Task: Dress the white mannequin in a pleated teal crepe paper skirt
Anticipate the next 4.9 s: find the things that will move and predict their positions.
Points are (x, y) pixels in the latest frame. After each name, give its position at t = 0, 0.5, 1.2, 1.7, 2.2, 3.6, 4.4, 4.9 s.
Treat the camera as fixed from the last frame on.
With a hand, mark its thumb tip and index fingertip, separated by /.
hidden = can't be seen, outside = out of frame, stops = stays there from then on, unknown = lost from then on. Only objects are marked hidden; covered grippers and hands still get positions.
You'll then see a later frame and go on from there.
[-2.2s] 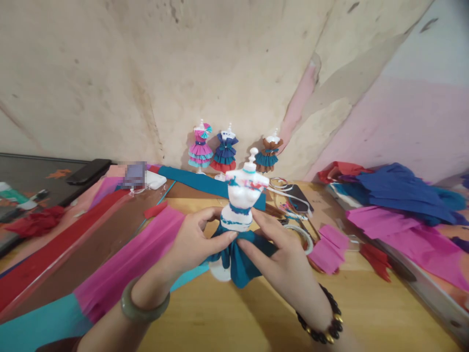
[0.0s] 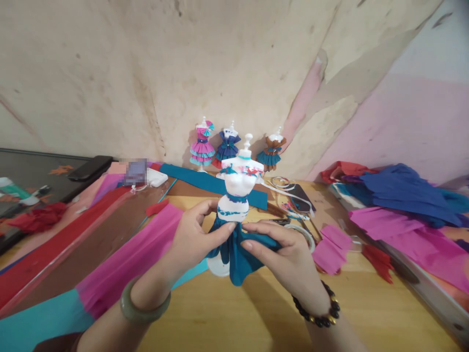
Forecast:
white miniature mannequin: (234, 205) (237, 208) (240, 209) (241, 209) (231, 208) (224, 199) (234, 213) (215, 217)
pleated teal crepe paper skirt: (240, 250) (241, 253) (246, 257) (242, 257) (240, 252) (228, 242) (239, 267) (222, 281)
left hand: (231, 222)/(229, 209) (234, 225)/(231, 210) (237, 227)/(234, 214) (237, 226)/(237, 215) (238, 223)/(229, 214) (229, 215)/(225, 207) (236, 230)/(237, 218) (219, 239)/(224, 221)
right hand: (243, 241)/(240, 231) (244, 241)/(238, 238) (244, 231)/(246, 236) (247, 230)/(248, 238) (242, 231)/(239, 233) (244, 266)/(233, 252) (243, 240)/(245, 238) (235, 265)/(227, 263)

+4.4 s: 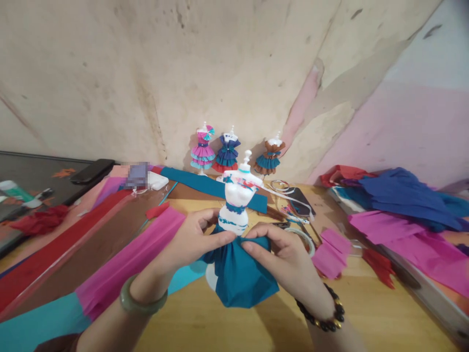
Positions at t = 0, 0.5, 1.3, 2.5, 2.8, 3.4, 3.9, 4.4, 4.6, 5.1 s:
white miniature mannequin: (234, 216) (215, 220) (234, 212) (237, 214) (238, 216) (240, 216) (219, 198) (216, 196) (215, 196) (230, 210)
pleated teal crepe paper skirt: (239, 270) (222, 284) (241, 274) (237, 275) (239, 275) (239, 271) (226, 239) (218, 239) (217, 238) (225, 253)
left hand: (236, 233)/(237, 221) (219, 242)/(224, 224) (235, 233)/(236, 218) (236, 233)/(236, 215) (238, 234)/(237, 215) (244, 239)/(242, 220) (227, 212)/(224, 208) (223, 209)/(221, 208) (222, 209)/(219, 209) (232, 229)/(232, 217)
right hand: (243, 243)/(245, 241) (235, 268)/(227, 266) (250, 245)/(251, 231) (242, 247)/(239, 251) (243, 243)/(244, 245) (244, 239)/(252, 243) (244, 271)/(234, 250) (236, 268)/(225, 277) (228, 265)/(222, 273) (255, 247)/(250, 238)

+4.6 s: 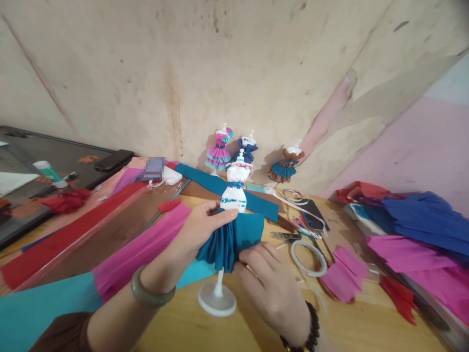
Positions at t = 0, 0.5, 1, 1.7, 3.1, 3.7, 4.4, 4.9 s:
white miniature mannequin: (234, 198) (248, 214) (253, 224) (247, 218) (251, 221) (250, 217) (282, 228) (279, 231)
pleated teal crepe paper skirt: (232, 240) (240, 256) (247, 265) (249, 270) (252, 271) (254, 273) (270, 275) (263, 281)
left hand: (240, 211)/(235, 211) (249, 233)/(248, 221) (252, 243)/(254, 226) (249, 236)/(248, 222) (257, 243)/(253, 225) (256, 240)/(253, 225) (271, 254)/(249, 206) (268, 247)/(255, 243)
right hand: (242, 268)/(234, 275) (272, 255)/(269, 245) (265, 247)/(264, 256) (259, 252)/(256, 252) (259, 244)/(265, 249) (267, 244)/(263, 243) (284, 228)/(274, 218) (282, 233)/(271, 226)

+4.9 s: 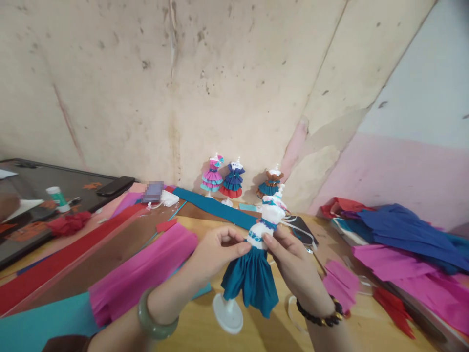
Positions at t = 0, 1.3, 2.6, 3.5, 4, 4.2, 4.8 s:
white miniature mannequin: (262, 234) (228, 197) (217, 194) (222, 198) (221, 197) (225, 199) (226, 198)
pleated teal crepe paper skirt: (251, 279) (244, 229) (232, 223) (234, 227) (234, 227) (238, 229) (238, 230)
left hand: (252, 246)/(243, 245) (241, 209)/(230, 198) (228, 203)/(222, 196) (231, 206)/(228, 202) (230, 206)/(227, 201) (234, 208)/(229, 203) (235, 208)/(229, 200)
right hand: (264, 234)/(257, 232) (254, 232)/(255, 244) (243, 250)/(238, 237) (244, 253)/(234, 243) (240, 257)/(238, 244) (239, 252)/(238, 250) (254, 233)/(266, 250)

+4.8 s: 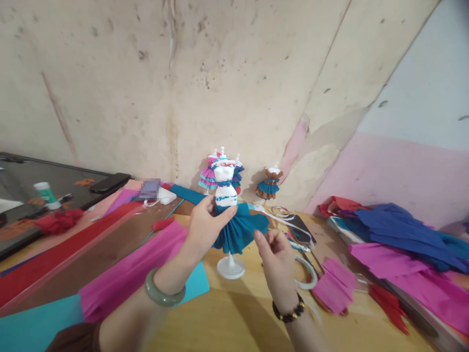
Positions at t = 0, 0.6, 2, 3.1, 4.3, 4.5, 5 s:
right hand: (254, 232)/(266, 249) (240, 243)/(244, 252) (238, 241)/(243, 252) (234, 246)/(235, 253) (233, 243)/(235, 248) (235, 239)/(238, 246) (231, 245)/(235, 248)

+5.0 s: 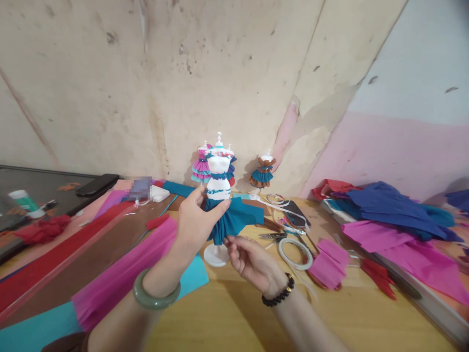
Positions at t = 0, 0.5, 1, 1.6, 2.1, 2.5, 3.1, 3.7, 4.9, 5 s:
white miniature mannequin: (219, 188) (215, 187) (214, 187) (223, 191) (240, 202) (239, 203) (237, 200) (237, 200) (240, 200) (241, 201)
pleated teal crepe paper skirt: (232, 219) (229, 217) (227, 218) (233, 222) (242, 235) (243, 243) (242, 241) (242, 245) (244, 250) (245, 250)
left hand: (229, 199)/(220, 191) (226, 197)/(218, 189) (226, 197)/(216, 188) (230, 204)/(223, 190) (248, 218)/(239, 201) (247, 217)/(240, 203) (247, 214)/(239, 201) (247, 214)/(239, 201) stops
right hand: (226, 237)/(229, 239) (233, 232)/(231, 239) (231, 232)/(232, 239) (239, 248)/(237, 230) (255, 222)/(252, 225) (253, 221)/(250, 226) (249, 225)/(250, 233) (250, 225)/(245, 223) (252, 223)/(251, 225) (253, 222)/(252, 225)

